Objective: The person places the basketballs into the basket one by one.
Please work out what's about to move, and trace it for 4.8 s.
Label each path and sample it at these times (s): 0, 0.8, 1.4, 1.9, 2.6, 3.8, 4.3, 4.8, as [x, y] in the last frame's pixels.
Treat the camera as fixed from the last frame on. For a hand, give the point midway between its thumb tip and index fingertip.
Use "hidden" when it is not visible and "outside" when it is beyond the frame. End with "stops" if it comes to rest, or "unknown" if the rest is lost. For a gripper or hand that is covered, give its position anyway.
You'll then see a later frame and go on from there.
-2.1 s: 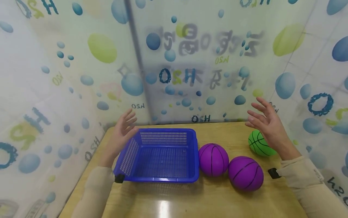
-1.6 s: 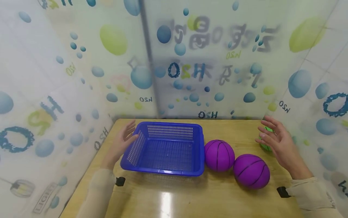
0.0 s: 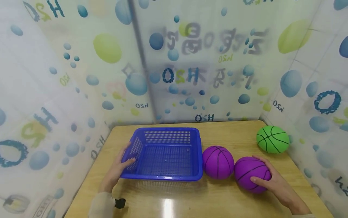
purple basketball: [252, 174] [256, 148] [236, 136] [219, 133] [193, 134] [178, 153] [180, 156] [181, 155]
right hand: [251, 165] [256, 140] [236, 128] [219, 124] [192, 127] [174, 149] [174, 149] [179, 145]

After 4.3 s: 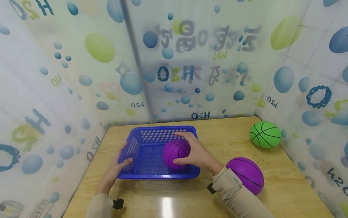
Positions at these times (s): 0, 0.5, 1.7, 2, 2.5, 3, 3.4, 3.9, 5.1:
purple basketball: [246, 175] [246, 175] [246, 175] [246, 175] [246, 175] [246, 175] [243, 172] [242, 169] [249, 157]
right hand: [171, 148] [175, 143] [237, 110] [239, 126] [242, 145] [236, 156] [235, 161] [235, 161] [241, 149]

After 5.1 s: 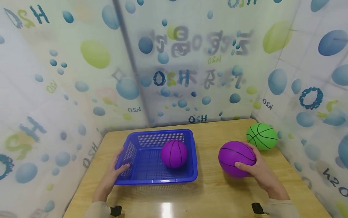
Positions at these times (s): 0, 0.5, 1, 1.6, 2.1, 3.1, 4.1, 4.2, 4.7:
purple basketball: [237, 159] [235, 131] [230, 116] [201, 117] [173, 120] [132, 129] [122, 136] [124, 138] [128, 142]
right hand: [238, 151] [235, 125] [230, 109] [202, 110] [175, 113] [141, 120] [134, 128] [135, 130] [135, 135]

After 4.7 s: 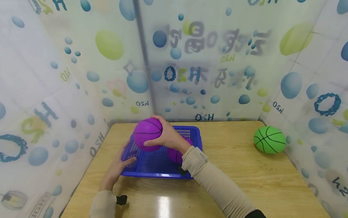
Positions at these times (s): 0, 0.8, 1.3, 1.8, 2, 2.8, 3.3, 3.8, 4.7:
purple basketball: [149, 134] [154, 157] stops
right hand: [145, 129] [148, 126] [151, 124] [153, 123] [155, 120] [180, 89] [218, 67] [262, 62] [276, 90]

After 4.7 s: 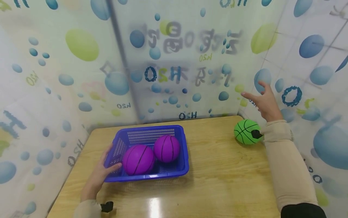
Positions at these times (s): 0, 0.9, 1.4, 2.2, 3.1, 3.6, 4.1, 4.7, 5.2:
green basketball: [248, 132] [248, 132] [245, 131] [245, 131] [245, 131] [243, 126] [240, 111] [218, 103] [188, 103]
right hand: [250, 86] [253, 116] [244, 127] [246, 128] [247, 128] [245, 122] [242, 109] [218, 101] [187, 101]

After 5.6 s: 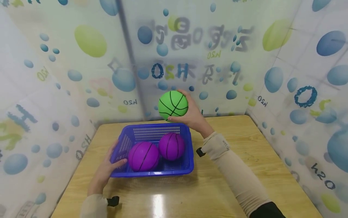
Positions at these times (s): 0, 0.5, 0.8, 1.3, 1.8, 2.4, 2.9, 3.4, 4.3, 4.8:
green basketball: [173, 106] [154, 112] [152, 116] [150, 122] [150, 123] [133, 131] stops
right hand: [171, 104] [153, 109] [150, 113] [147, 119] [147, 121] [150, 119] [154, 118] [159, 117] [175, 114] [187, 115]

